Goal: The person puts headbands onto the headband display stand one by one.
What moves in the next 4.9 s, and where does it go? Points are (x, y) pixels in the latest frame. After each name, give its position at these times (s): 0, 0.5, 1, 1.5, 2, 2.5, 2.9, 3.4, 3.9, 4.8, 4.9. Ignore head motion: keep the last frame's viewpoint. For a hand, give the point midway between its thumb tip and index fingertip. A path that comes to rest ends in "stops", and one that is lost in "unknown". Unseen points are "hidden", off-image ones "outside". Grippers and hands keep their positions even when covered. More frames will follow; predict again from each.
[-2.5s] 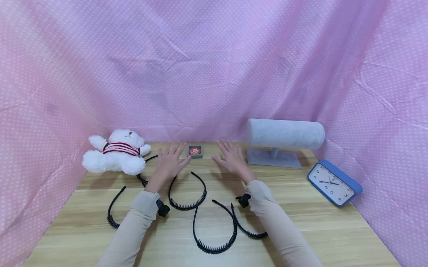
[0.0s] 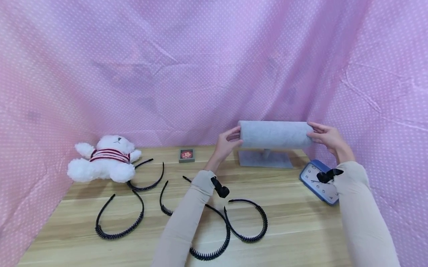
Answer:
gray headband display stand: (274, 137) (264, 138) (247, 138) (233, 139) (229, 139) stops
black toothed headband: (246, 220) (246, 220) (246, 220) (246, 220) (246, 220) (246, 220) (246, 220) (246, 220) (241, 207) (246, 206) (247, 204)
black toothed headband: (209, 234) (209, 234) (209, 234) (209, 234) (209, 234) (209, 234) (209, 234) (204, 229) (203, 217) stops
left hand: (241, 134) (230, 135) (212, 137) (197, 138) (192, 140) (206, 171) (231, 212) (229, 230) (227, 215) (234, 220) (234, 217)
right hand: (308, 127) (298, 128) (280, 127) (266, 128) (260, 127) stops

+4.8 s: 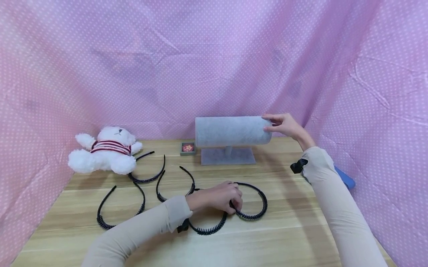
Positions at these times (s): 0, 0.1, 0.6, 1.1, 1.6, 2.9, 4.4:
black toothed headband: (248, 201) (248, 199) (243, 183) (229, 161) (208, 150) (168, 139) (192, 130)
left hand: (235, 215) (236, 212) (233, 192) (216, 171) (193, 161) (154, 148) (187, 139)

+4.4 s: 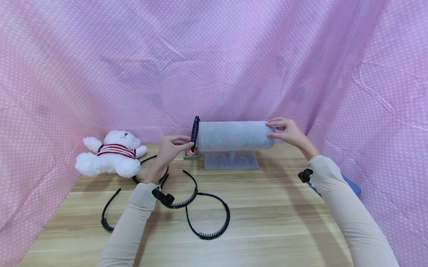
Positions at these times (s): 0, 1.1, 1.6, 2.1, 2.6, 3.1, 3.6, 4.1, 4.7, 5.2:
black toothed headband: (195, 133) (200, 136) (200, 136) (200, 136) (201, 137) (201, 138) (204, 138) (207, 138) (213, 137) (222, 138)
left hand: (190, 142) (197, 143) (197, 135) (197, 131) (198, 128) (199, 130) (203, 132) (206, 133) (213, 133) (222, 133)

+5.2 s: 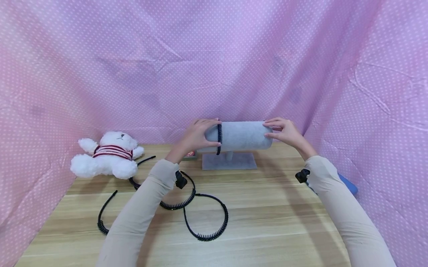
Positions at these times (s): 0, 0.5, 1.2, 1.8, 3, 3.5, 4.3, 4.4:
black toothed headband: (219, 138) (226, 138) (232, 138) (231, 138) (248, 137) (250, 136) stops
left hand: (220, 133) (225, 132) (232, 131) (231, 133) (250, 133) (251, 136) (250, 134) (247, 134)

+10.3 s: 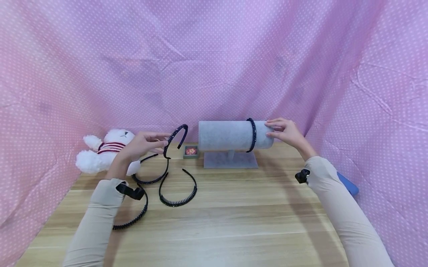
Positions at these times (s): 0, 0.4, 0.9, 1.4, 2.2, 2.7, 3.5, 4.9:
black toothed headband: (176, 140) (183, 133) (194, 130) (198, 132) (199, 135) (199, 135) (200, 135) (212, 136)
left hand: (165, 140) (173, 133) (187, 130) (191, 132) (195, 134) (196, 134) (197, 127) (211, 129)

